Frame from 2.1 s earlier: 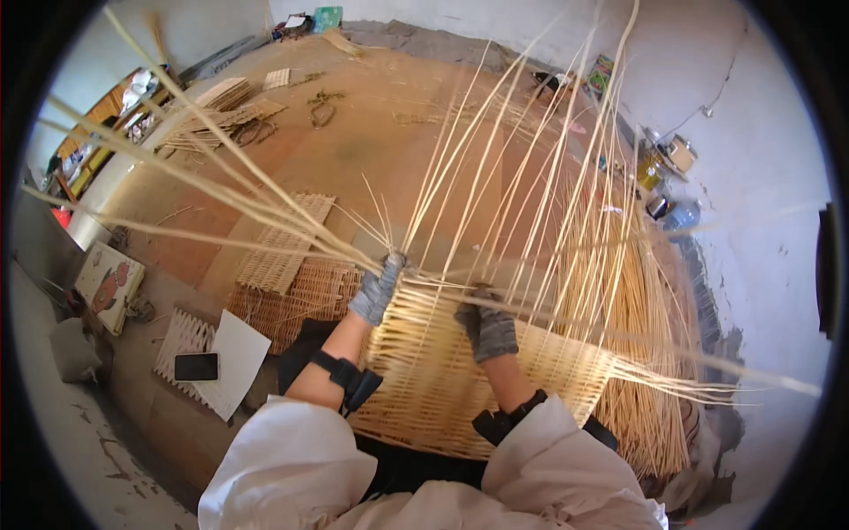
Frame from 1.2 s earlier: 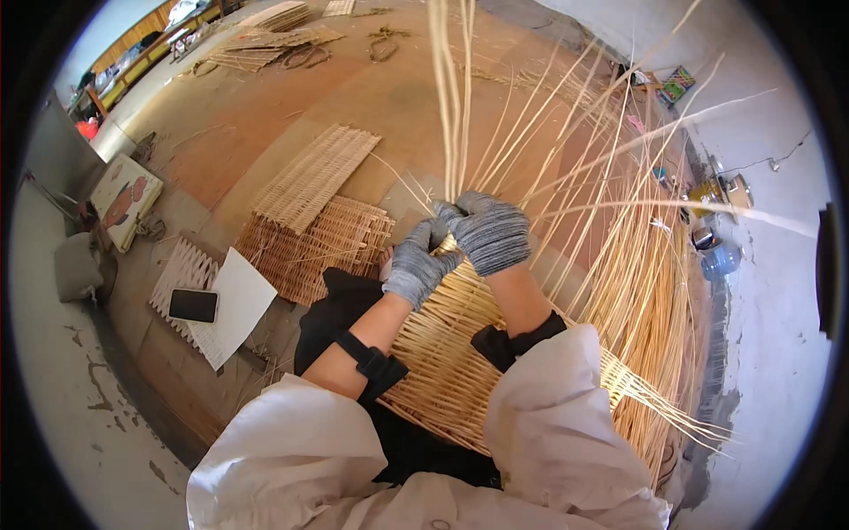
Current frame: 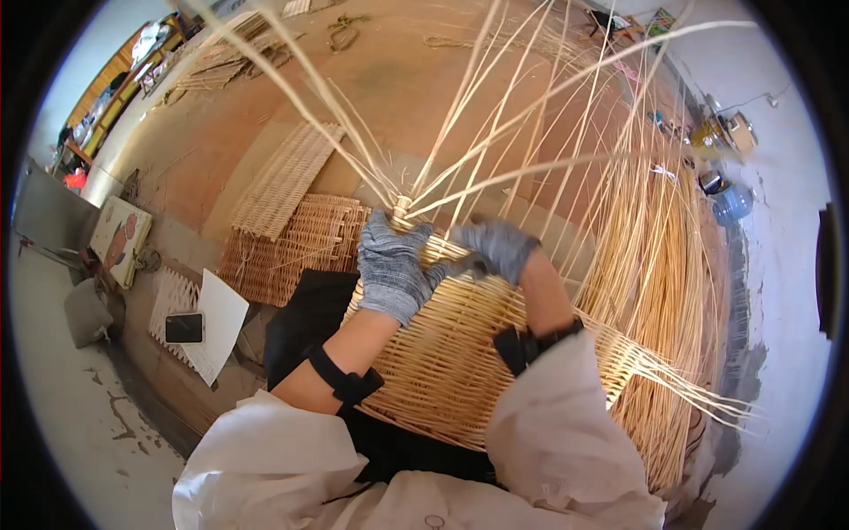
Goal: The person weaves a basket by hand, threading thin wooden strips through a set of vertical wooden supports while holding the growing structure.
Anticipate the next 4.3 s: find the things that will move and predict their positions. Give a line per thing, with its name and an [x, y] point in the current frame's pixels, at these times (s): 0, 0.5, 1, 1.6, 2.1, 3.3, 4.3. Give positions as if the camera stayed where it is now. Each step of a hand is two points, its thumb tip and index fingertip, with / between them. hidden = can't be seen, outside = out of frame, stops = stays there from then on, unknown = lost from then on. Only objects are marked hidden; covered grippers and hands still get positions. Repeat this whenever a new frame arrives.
partly woven wicker basket: [467, 342] [471, 344] [484, 340] [491, 353] [505, 357] [449, 329] [489, 347]
left hand: [449, 267]/[428, 231] [445, 255]/[428, 223] [507, 289]/[515, 245] [562, 326]/[561, 282] [597, 347]/[608, 313] [410, 262]/[394, 231] [538, 303]/[547, 257]
right hand: [463, 221]/[468, 210] [480, 186]/[470, 193] [559, 281]/[554, 276] [591, 245]/[609, 229] [642, 322]/[651, 314] [457, 195]/[455, 206] [621, 291]/[622, 285]

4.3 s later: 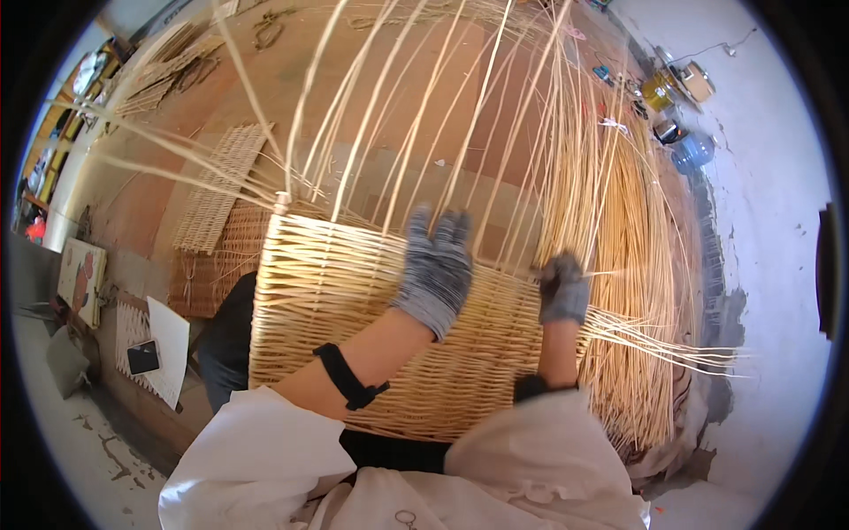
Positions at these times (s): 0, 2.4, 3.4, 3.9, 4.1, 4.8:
partly woven wicker basket: [418, 331] [430, 312] [387, 317] [401, 328] [407, 329] [409, 321]
left hand: [461, 277]/[463, 226] [507, 320]/[508, 283] [332, 233]/[323, 207] [430, 264]/[417, 219] [407, 271]/[397, 237] [502, 289]/[504, 248]
right hand: [558, 250]/[560, 243] [618, 303]/[615, 299] [396, 168]/[394, 165] [464, 185]/[471, 151] [522, 229]/[532, 218] [564, 263]/[568, 249]

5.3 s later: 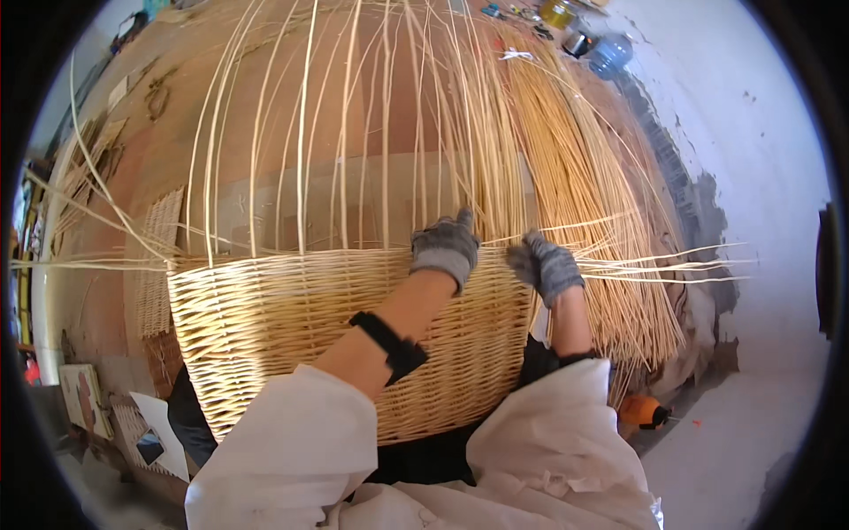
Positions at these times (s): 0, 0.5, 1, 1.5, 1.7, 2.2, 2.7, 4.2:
partly woven wicker basket: [361, 338] [369, 333] [373, 334] [318, 352] [312, 340] [332, 344] [329, 350] [317, 341]
left hand: [475, 243]/[466, 217] [474, 240]/[460, 217] [475, 277]/[450, 235] [237, 273]/[220, 253] [231, 282]/[209, 259] [229, 300]/[213, 288] [254, 271]/[254, 247] [230, 264]/[219, 259]
right hand: [528, 234]/[523, 233] [468, 168]/[465, 158] [521, 203]/[515, 190] [398, 196]/[401, 165] [252, 237]/[255, 230] [269, 254]/[270, 246] [298, 252]/[289, 245] [273, 230]/[272, 232]

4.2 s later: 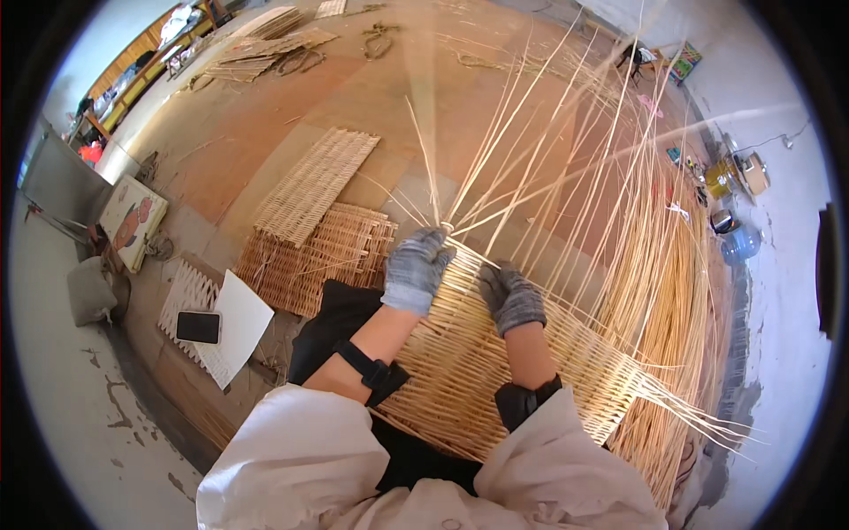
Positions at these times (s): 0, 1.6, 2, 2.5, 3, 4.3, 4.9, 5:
left hand: [453, 250]/[442, 237] [427, 254]/[413, 225] [438, 249]/[426, 231] [450, 252]/[445, 229] [447, 251]/[450, 225] [536, 328]/[535, 284] [458, 247]/[446, 218] [458, 248]/[447, 221]
right hand: [503, 250]/[495, 249] [547, 265]/[551, 252] [483, 214]/[474, 220] [428, 237]/[426, 235] [549, 271]/[530, 269] [572, 263]/[581, 245] [429, 187]/[454, 191] [435, 194]/[460, 200]

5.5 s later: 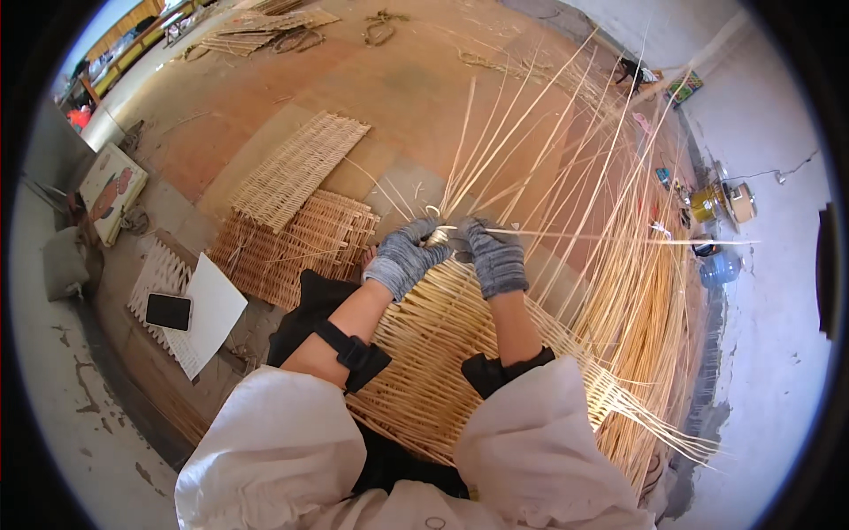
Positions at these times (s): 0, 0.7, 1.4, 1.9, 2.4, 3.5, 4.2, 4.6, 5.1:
partly woven wicker basket: [464, 355] [465, 362] [464, 358] [458, 353] [463, 354] [478, 373] [623, 448] [597, 411] [578, 325]
left hand: [447, 249]/[437, 225] [481, 256]/[471, 227] [511, 296]/[498, 261] [427, 227]/[427, 222] [422, 222]/[419, 222] [485, 246]/[466, 236] [601, 145]/[536, 2] outside outside
right hand: [458, 225]/[459, 229] [544, 276]/[542, 265] [573, 303]/[582, 295] [497, 286]/[494, 284] [476, 217]/[477, 209] [571, 406]/[574, 401] [650, 466]/[657, 471] [718, 446]/[717, 427] [736, 365]/[733, 354]

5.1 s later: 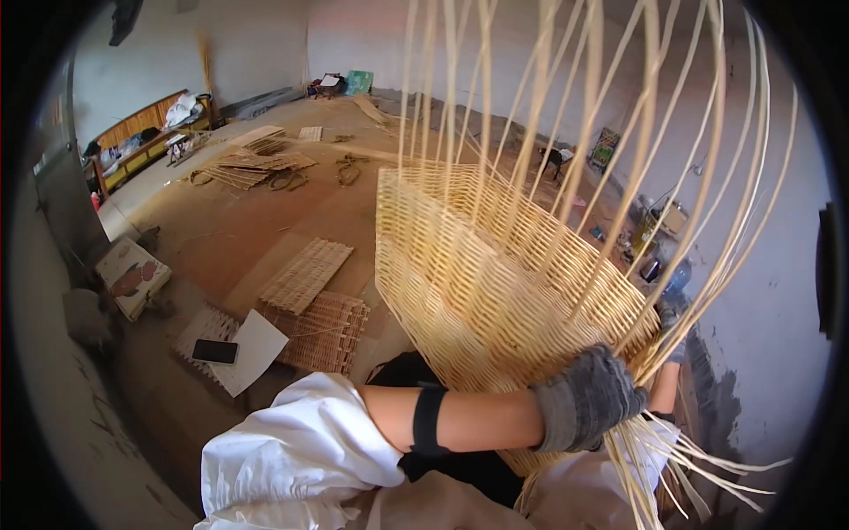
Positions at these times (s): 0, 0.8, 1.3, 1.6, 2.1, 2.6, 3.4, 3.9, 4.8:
partly woven wicker basket: [504, 298] [525, 317] [487, 366] [477, 370] [461, 359] [467, 358] [480, 365] [472, 363] [491, 366]
left hand: [606, 416]/[625, 387] [497, 262]/[482, 229] [462, 321]/[452, 292] [467, 312]/[457, 293] [447, 310]/[432, 296] [467, 303]/[457, 292] [465, 292]/[454, 285] [447, 294]/[432, 298] [468, 322]/[460, 296]
right hand: [663, 295]/[659, 293] [608, 255]/[607, 259] [561, 330]/[566, 328] [537, 273]/[536, 273] [483, 277]/[493, 253] [440, 268]/[453, 260] [534, 304]/[531, 306] [546, 302]/[547, 297] [559, 344]/[560, 336]

